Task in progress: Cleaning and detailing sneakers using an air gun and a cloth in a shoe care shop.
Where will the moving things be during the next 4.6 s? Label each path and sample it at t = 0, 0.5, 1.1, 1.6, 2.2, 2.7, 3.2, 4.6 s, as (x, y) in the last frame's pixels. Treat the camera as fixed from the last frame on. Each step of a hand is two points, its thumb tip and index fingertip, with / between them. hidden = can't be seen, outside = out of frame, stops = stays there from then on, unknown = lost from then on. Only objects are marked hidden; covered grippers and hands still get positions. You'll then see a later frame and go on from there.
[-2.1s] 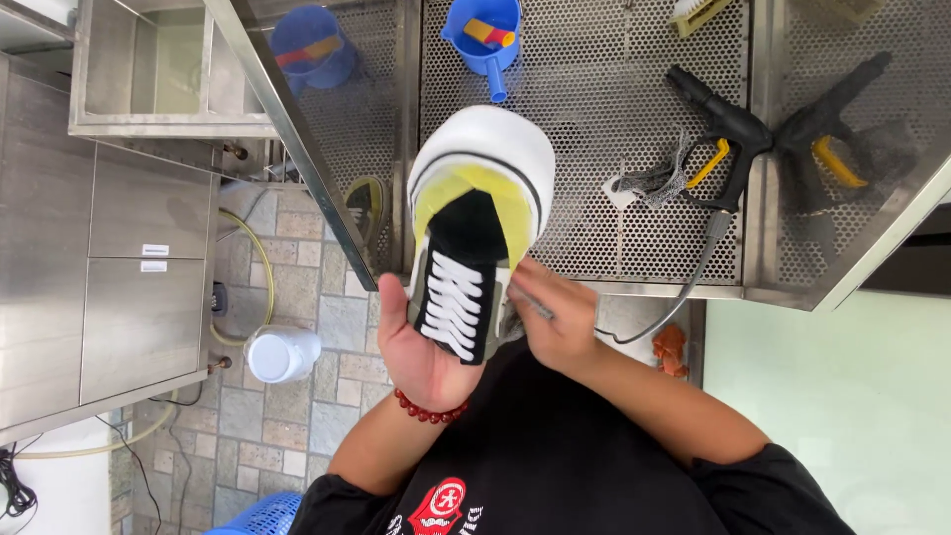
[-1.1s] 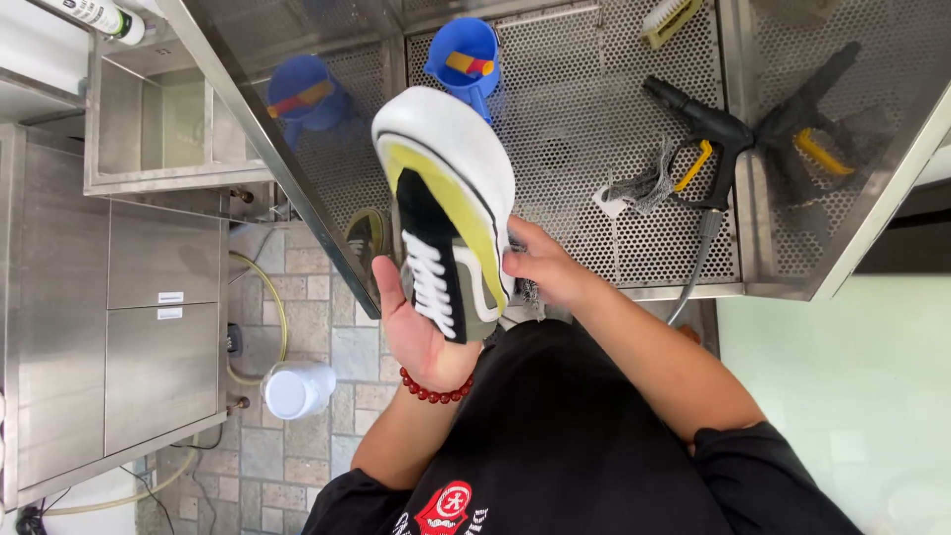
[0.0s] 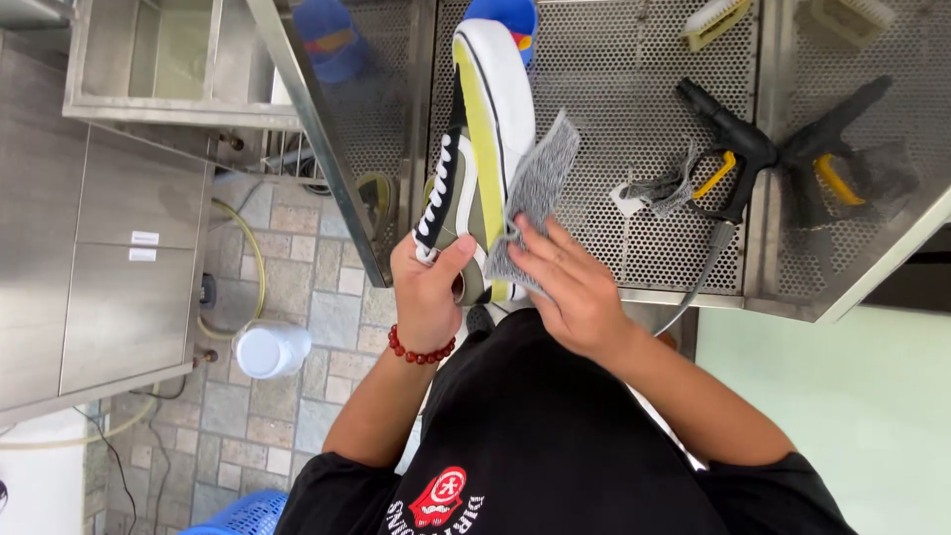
olive, black and yellow sneaker with white sole: (478, 163) (484, 163) (459, 173) (473, 171) (453, 182) (475, 187) (488, 184) (458, 166)
grey cleaning cloth: (535, 201) (537, 144) (528, 333) (506, 196) (541, 308) (543, 316) (571, 310) (512, 299)
left hand: (468, 245)/(469, 217) (467, 243)/(468, 218) (439, 244)/(441, 210) (459, 254)/(461, 222) (429, 247)/(432, 215) (485, 300)/(453, 234) (492, 314)/(469, 241) (476, 259)/(454, 216)
right hand: (528, 284)/(517, 247) (542, 234)/(537, 183) (553, 355)/(539, 328) (526, 240)/(532, 205) (567, 334)/(553, 311) (540, 310)/(539, 291) (560, 325)/(547, 318) (524, 275)/(521, 266)

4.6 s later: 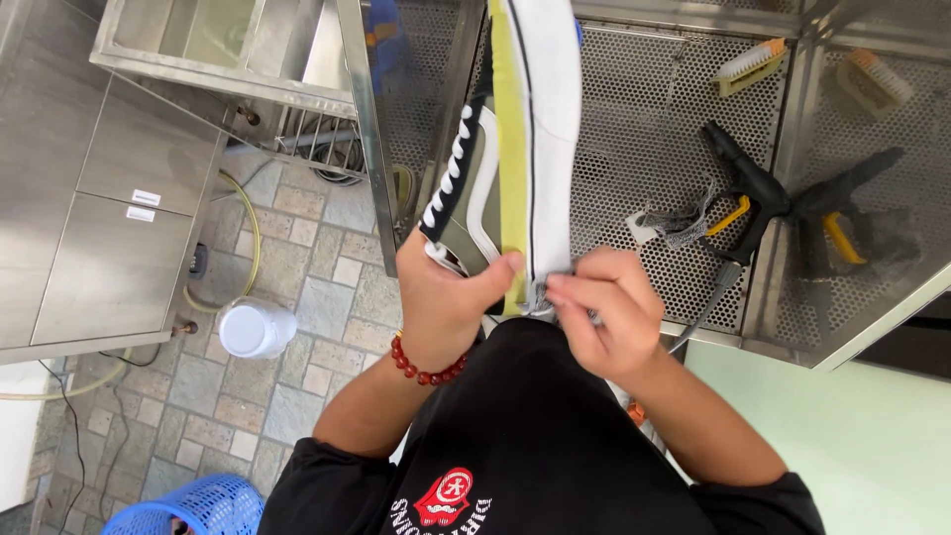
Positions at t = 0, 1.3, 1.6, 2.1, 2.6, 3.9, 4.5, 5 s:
olive, black and yellow sneaker with white sole: (513, 163) (479, 177) (483, 178) (476, 177) (479, 181) (466, 194) (470, 186) (462, 176)
grey cleaning cloth: (544, 303) (572, 317) (577, 320) (569, 323) (573, 318) (610, 343) (607, 306) (564, 279)
left hand: (515, 258)/(498, 213) (503, 237)/(485, 192) (494, 244)/(475, 192) (494, 241)/(474, 193) (481, 234)/(472, 187) (472, 265)/(457, 207) (487, 253)/(461, 203) (467, 221)/(452, 183)
right hand: (556, 282)/(560, 272) (585, 291)/(592, 282) (619, 280)/(614, 265) (596, 277)/(598, 265) (589, 291)/(598, 277) (591, 306)/(608, 296) (643, 270)/(637, 281) (549, 294)/(548, 300)

